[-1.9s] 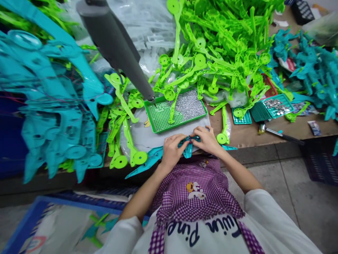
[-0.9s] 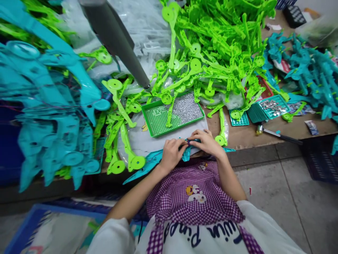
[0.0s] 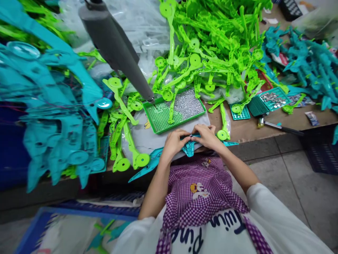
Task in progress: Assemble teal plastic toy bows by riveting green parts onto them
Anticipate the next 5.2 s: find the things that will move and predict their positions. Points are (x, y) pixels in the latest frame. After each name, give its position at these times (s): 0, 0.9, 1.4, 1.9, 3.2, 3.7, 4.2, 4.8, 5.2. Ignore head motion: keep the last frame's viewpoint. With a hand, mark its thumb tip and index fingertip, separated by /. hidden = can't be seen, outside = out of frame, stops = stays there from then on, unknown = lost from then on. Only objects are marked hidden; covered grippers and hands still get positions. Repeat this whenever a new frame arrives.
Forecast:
teal bow lower shell with wiring: (189, 147) (190, 142) (190, 142) (190, 142) hidden hidden (190, 137) stops
teal bow upper shell: hidden hidden hidden hidden hidden hidden (337, 83) (332, 59) (219, 79)
right hand: (192, 137)/(193, 136) (211, 134)/(208, 134) (210, 145)/(205, 141) (207, 148)/(204, 143) (273, 80)/(275, 79) (277, 65)/(276, 67) (322, 84)/(314, 83) (302, 130)/(302, 121) (264, 139)/(252, 131)

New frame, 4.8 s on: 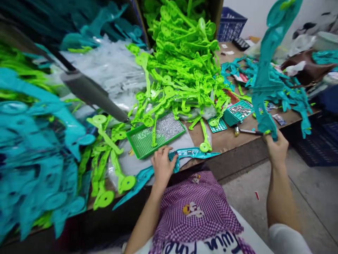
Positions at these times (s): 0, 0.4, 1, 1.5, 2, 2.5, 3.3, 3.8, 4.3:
teal bow lower shell with wiring: (175, 157) (172, 157) (173, 160) (173, 165) (174, 162) (175, 163) (174, 162) (174, 164) (173, 164)
teal bow upper shell: (266, 78) (188, 104) (176, 151) (171, 157) (169, 156) (171, 157) (169, 153) stops
left hand: (176, 154)/(175, 150) (179, 161)/(179, 155) (184, 165)/(180, 158) (184, 165)/(181, 158) (183, 165)/(180, 155) (183, 165)/(179, 154) (185, 169)/(186, 166) (198, 151)/(198, 151) (198, 151)/(200, 151)
right hand: (266, 132)/(266, 125) (236, 146)/(227, 141) (216, 152)/(209, 142) (210, 155)/(203, 145) (208, 151)/(201, 142) (204, 146)/(199, 139) (204, 151)/(202, 147) stops

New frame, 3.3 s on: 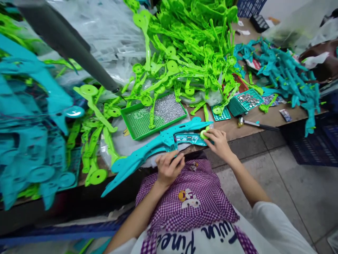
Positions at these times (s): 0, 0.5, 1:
left hand: (182, 154)/(184, 151) (198, 138)/(197, 138) (198, 139)/(199, 139)

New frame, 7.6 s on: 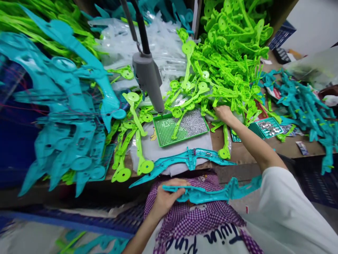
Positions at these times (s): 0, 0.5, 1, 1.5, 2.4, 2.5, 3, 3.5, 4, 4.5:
teal bow lower shell with wiring: (191, 158) (191, 158) (191, 158) (191, 158) (191, 158) (191, 158) (191, 158) (193, 166) (195, 167) (194, 163)
teal bow upper shell: (214, 194) (212, 161) (211, 158) (207, 158) (215, 165) (216, 171) (190, 157) (192, 160) (193, 160) (194, 156)
small green plastic pin: (215, 109) (223, 118) (175, 136) (174, 160) (182, 166) (159, 176) hidden hidden hidden hidden
left hand: (185, 189)/(186, 187) (179, 156)/(177, 153) (171, 153)/(172, 150) (173, 156)/(172, 155) (178, 163)/(177, 159) (164, 168)/(164, 163) (144, 170)/(148, 159) (148, 179)/(146, 169) (145, 177)/(147, 169) (148, 175)/(148, 170)
right hand: (218, 111)/(216, 111) (223, 121)/(221, 118) (177, 139)/(173, 137) (176, 162)/(172, 161) (203, 176)/(201, 160) (234, 164)/(233, 144) (226, 157)/(223, 152) (218, 162)/(216, 156) (213, 164)/(212, 153) (213, 160)/(212, 148)

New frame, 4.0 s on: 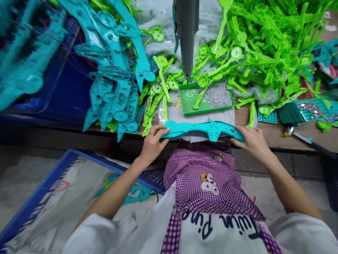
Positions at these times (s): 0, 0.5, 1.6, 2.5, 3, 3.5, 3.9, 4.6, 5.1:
teal bow upper shell: (213, 130) (216, 126) (218, 126) (219, 126) (219, 125) (218, 123) (211, 123) (208, 122) (208, 121)
grey hanging electric screwdriver: (186, 30) (186, 30) (186, 30) (186, 30) (186, 30) (186, 30) (189, 46) (202, 59) (219, 42)
left hand: (167, 136)/(169, 130) (170, 135)/(170, 131) (199, 130)/(200, 117) (199, 130)/(198, 122) (198, 130)/(198, 123) (198, 130)/(200, 124) stops
right hand: (232, 138)/(233, 128) (233, 134)/(233, 123) (252, 137)/(251, 128) (251, 141)/(254, 142) (217, 141)/(213, 130) (217, 114)/(213, 104) (176, 54)/(182, 51) (189, 55)/(187, 64) (208, 42)/(198, 58)

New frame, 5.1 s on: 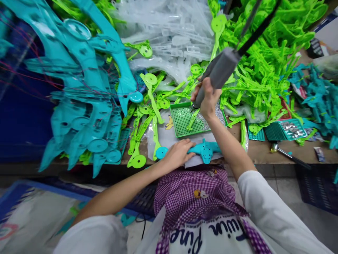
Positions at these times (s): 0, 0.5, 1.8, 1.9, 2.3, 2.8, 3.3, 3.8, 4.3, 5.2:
teal bow upper shell: (206, 150) (206, 152) (214, 156) (214, 156) (214, 156) (211, 152) (213, 150) (211, 152) (208, 151) (208, 150)
grey hanging electric screwdriver: (217, 74) (240, 128) (213, 95) (208, 95) (205, 104) (186, 66) stops
small teal battery cover: hidden hidden hidden hidden hidden (170, 128) (247, 143) (225, 148) stops
left hand: (193, 154)/(196, 146) (194, 153)/(195, 147) (141, 78)/(137, 75) (139, 78)/(138, 75) (141, 78)/(142, 76) (168, 125)/(166, 121) (248, 137)/(241, 139) (227, 146)/(221, 148) (223, 145)/(219, 148) (222, 145)/(217, 147)
right hand: (208, 78)/(195, 86) (228, 141)/(211, 129) (205, 113)/(205, 108) (202, 114)/(204, 107) (204, 122)/(204, 111) (236, 151)/(235, 144) (238, 152)/(235, 147) (240, 149)/(236, 144) (234, 149)/(231, 146) (233, 149)/(231, 146)

